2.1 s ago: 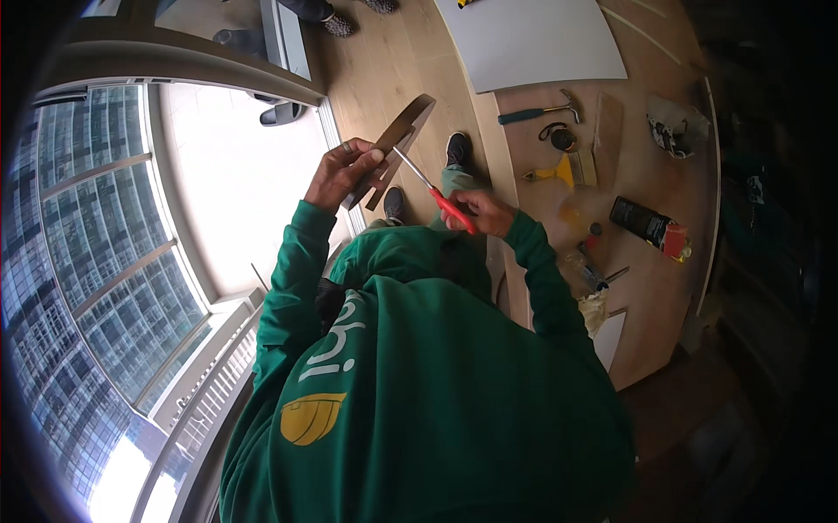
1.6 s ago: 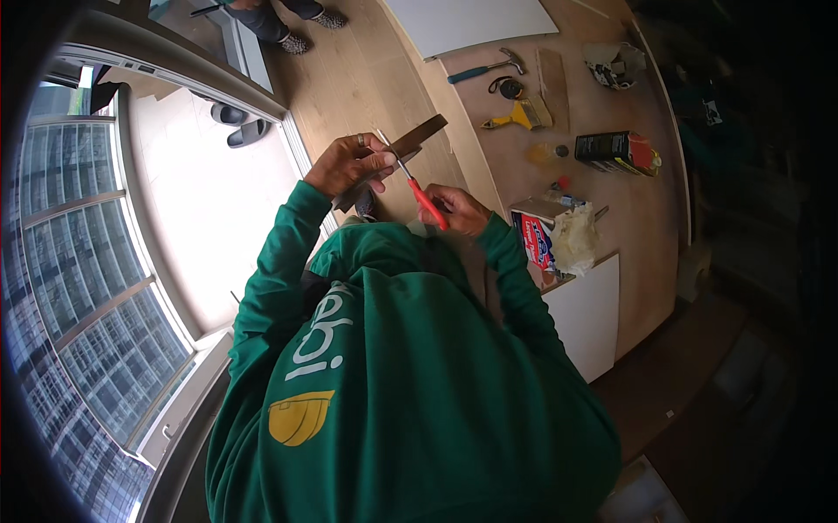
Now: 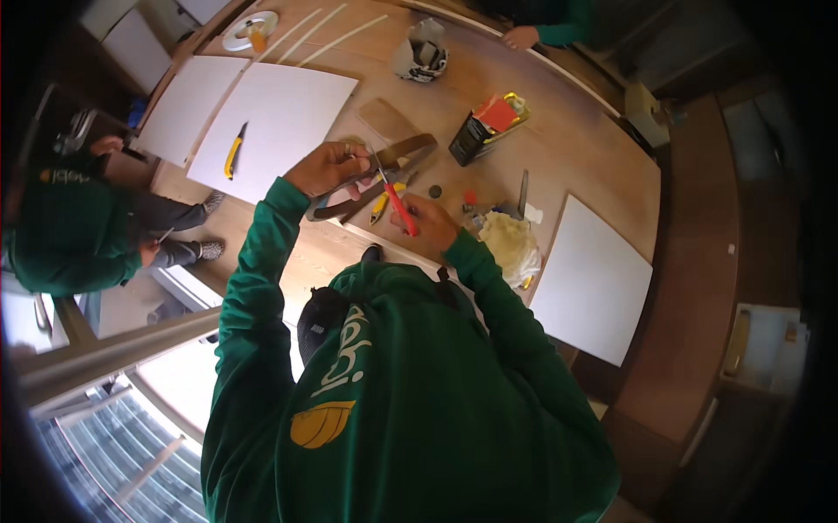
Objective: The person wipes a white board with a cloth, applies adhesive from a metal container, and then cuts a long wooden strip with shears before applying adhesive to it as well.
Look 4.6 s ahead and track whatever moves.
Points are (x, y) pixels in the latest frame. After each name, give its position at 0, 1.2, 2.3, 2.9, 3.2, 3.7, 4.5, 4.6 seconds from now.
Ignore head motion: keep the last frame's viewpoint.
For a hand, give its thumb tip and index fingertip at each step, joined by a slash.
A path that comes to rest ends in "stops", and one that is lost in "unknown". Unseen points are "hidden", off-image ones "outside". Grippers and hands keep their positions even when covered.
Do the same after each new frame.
red-handled scissors: (392, 194) (408, 151) (415, 143) stops
long brown edging strip: (412, 145) (368, 217) (363, 214) (388, 232) (403, 309) (400, 351) (405, 381) (411, 391)
coil of brown edging: (330, 209) (396, 81) (388, 113) stops
left hand: (369, 166)/(372, 169) (393, 80)/(397, 77) (387, 199)/(390, 188) (358, 241)/(362, 234) (345, 311)/(348, 302) (359, 320)/(355, 325) (329, 354)/(326, 357) (325, 357)/(322, 360)
right hand: (396, 222)/(402, 225) (402, 162)/(403, 167) (397, 148)/(399, 149) (377, 257)/(366, 258) (413, 292)/(406, 289) (434, 331)/(430, 321) (494, 343)/(497, 339) (516, 348)/(520, 343)

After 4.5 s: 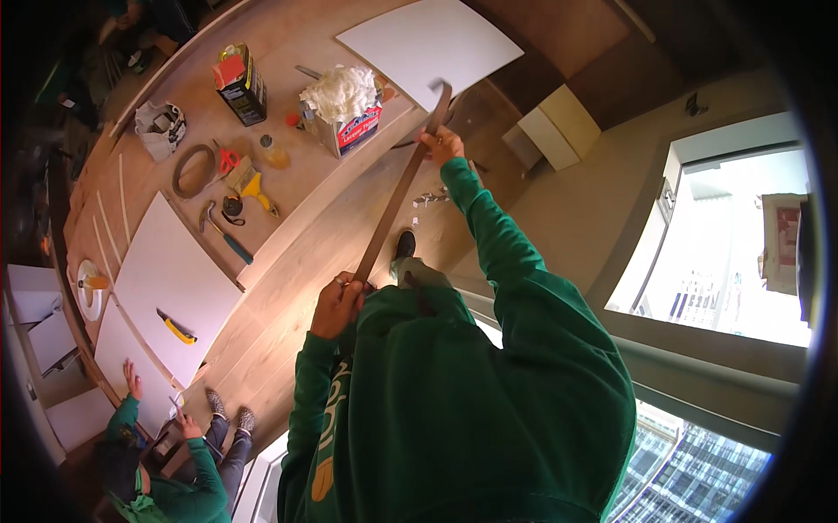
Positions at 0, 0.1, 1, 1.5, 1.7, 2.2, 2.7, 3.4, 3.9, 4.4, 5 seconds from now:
long brown edging strip: (397, 200) (406, 194) (388, 183) (343, 253) (303, 255) (361, 179) (319, 191) (345, 223) (331, 139) (365, 123) (369, 168)
crumpled white cloth: (340, 94) (340, 94) (340, 94) (353, 84) (362, 36) (392, 193) (368, 194) (329, 194) (328, 174) (396, 108) (417, 14)
left hand: (360, 284)/(364, 290) (360, 288)/(364, 294) (332, 302)/(341, 308) (343, 296)/(351, 296) (322, 288)/(330, 280) (375, 219)/(380, 216) (354, 218)/(358, 217) (360, 210)/(368, 192) (361, 196)/(367, 186) (365, 224)/(364, 230) (345, 293)/(353, 299)
right hand: (425, 134)/(424, 131) (438, 114)/(436, 111) (466, 57)/(491, 50) (369, 77)/(372, 78) (372, 42)/(372, 43) (390, 191)/(396, 198) (374, 213)/(383, 216) (358, 191)/(358, 203) (352, 168)/(372, 174) (387, 115)/(398, 114) (420, 24)/(441, 28)

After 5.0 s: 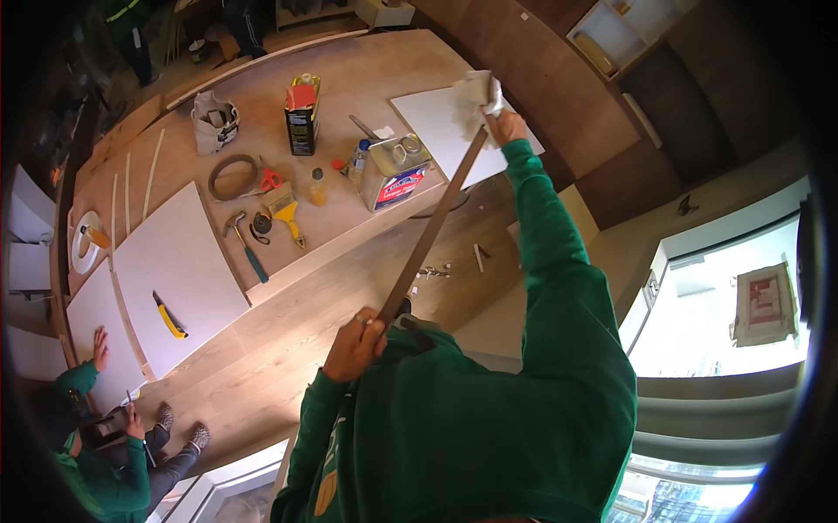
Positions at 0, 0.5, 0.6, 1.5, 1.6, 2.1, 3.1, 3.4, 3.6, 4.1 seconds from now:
long brown edging strip: (439, 217) (443, 222) (436, 220) (338, 300) (344, 292) (406, 285) (345, 326) (305, 322) (314, 337) (299, 369)
crumpled white cloth: (475, 102) (500, 76) (483, 69) (390, 113) (393, 134) (394, 156) stops
left hand: (378, 321)/(381, 329) (370, 361)/(373, 366) (368, 367)/(371, 372) (342, 354)/(341, 356) (346, 347)/(343, 349) (382, 304)/(376, 303) (284, 347)/(276, 324) (318, 326)/(305, 317) (308, 349)/(301, 350) (297, 394)/(294, 399)
right hand: (475, 111)/(489, 119) (495, 79)/(511, 87) (489, 74)/(504, 82) (403, 111)/(406, 101) (401, 133)/(410, 126) (395, 216)/(386, 201) (369, 308)/(352, 309) (320, 322)/(310, 317) (338, 308)/(331, 304) (329, 205)/(320, 221)

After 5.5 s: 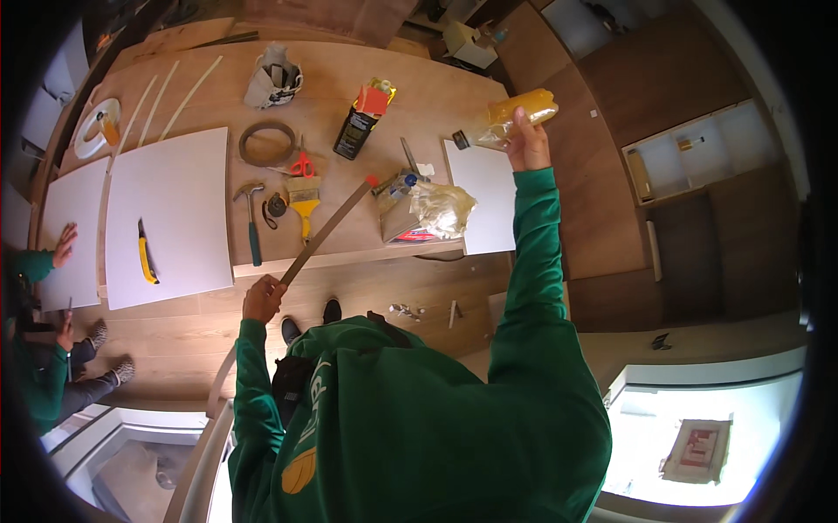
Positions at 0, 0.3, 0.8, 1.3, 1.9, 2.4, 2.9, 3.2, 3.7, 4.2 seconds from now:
long brown edging strip: (291, 272) (297, 266) (291, 271) (290, 273) (294, 282) (291, 296) (289, 291) (289, 304) (294, 306) (297, 309)
plastic bottle of yellow glue: (513, 119) (531, 110) (522, 99) (498, 105) (472, 133) (423, 161) (417, 179) (376, 210) (368, 217) (358, 221)
left hand: (284, 286)/(279, 288) (291, 276)/(286, 278) (287, 279)/(282, 281) (286, 281)/(282, 284) (290, 290)/(286, 293) (286, 303)/(280, 305) (285, 298)/(280, 302) (287, 309)/(281, 312) (291, 311)/(287, 315) (296, 314)/(292, 318)
right hand: (513, 110)/(508, 101) (547, 98)/(532, 91) (540, 87)/(522, 78) (521, 93)/(500, 83) (488, 127)/(476, 115) (436, 153)/(424, 147) (426, 173)/(423, 166) (380, 206)/(384, 199) (365, 213)/(372, 204) (348, 229)/(354, 213)

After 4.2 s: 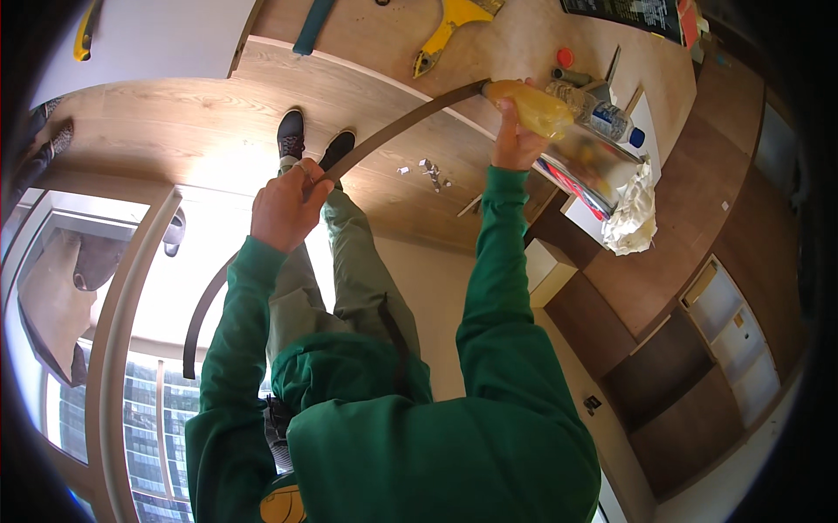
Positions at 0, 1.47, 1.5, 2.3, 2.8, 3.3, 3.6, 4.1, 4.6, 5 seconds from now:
long brown edging strip: (334, 173) (346, 171) (346, 170) (350, 169) (361, 162) (369, 158) (369, 157) (371, 153) (387, 147) (395, 140)
plastic bottle of yellow glue: (530, 107) (521, 109) (509, 110) (527, 111) (513, 116) (532, 102) (526, 101) (519, 110) (530, 107) (529, 101)
left hand: (328, 183)/(315, 182) (337, 184)/(327, 185) (337, 184)/(328, 185) (339, 183)/(331, 182) (355, 173)/(343, 173) (362, 168)/(352, 169) (362, 168)/(351, 167) (363, 164)/(354, 164) (380, 156)/(369, 154) (387, 150)/(378, 150)
right hand: (505, 100)/(531, 87) (492, 103)/(511, 89) (486, 105)/(505, 90) (501, 102)/(516, 91) (493, 108)/(508, 95) (501, 97)/(514, 84) (497, 97)/(512, 85) (499, 105)/(520, 91) (498, 103)/(520, 89) (498, 97)/(522, 83)

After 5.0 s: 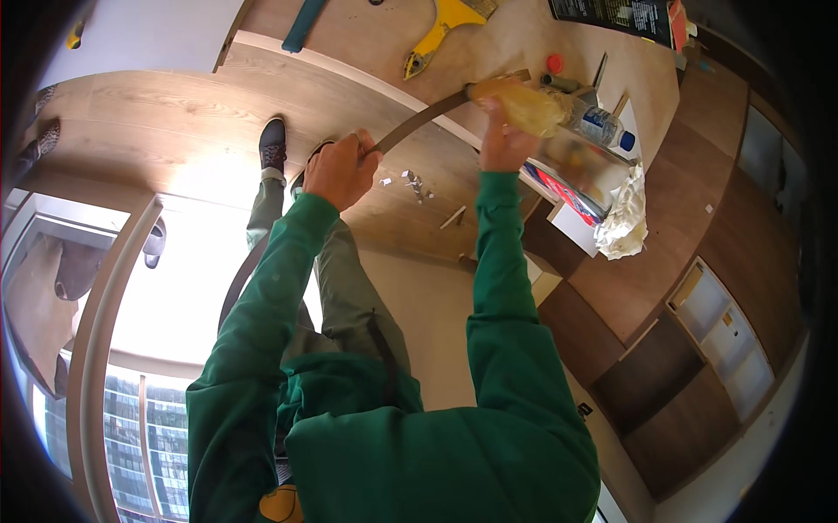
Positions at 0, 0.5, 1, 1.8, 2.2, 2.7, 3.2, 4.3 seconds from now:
long brown edging strip: (384, 145) (381, 144) (393, 139) (400, 134) (401, 135) (400, 141) (424, 120) (422, 123)
plastic bottle of yellow glue: (521, 106) (521, 115) (503, 116) (506, 114) (526, 113) (515, 114) (531, 121) (538, 104)
left hand: (375, 155)/(366, 156) (374, 155)/(362, 155) (386, 148)/(376, 149) (392, 142)/(381, 144) (393, 142)/(384, 144) (387, 154)/(383, 152) (413, 126)/(406, 125) (411, 129)/(406, 128)
right hand: (489, 102)/(514, 87) (494, 109)/(519, 97) (485, 110)/(507, 95) (482, 108)/(506, 94) (495, 108)/(518, 95) (492, 112)/(514, 96) (514, 112)/(537, 100) (513, 100)/(533, 89)

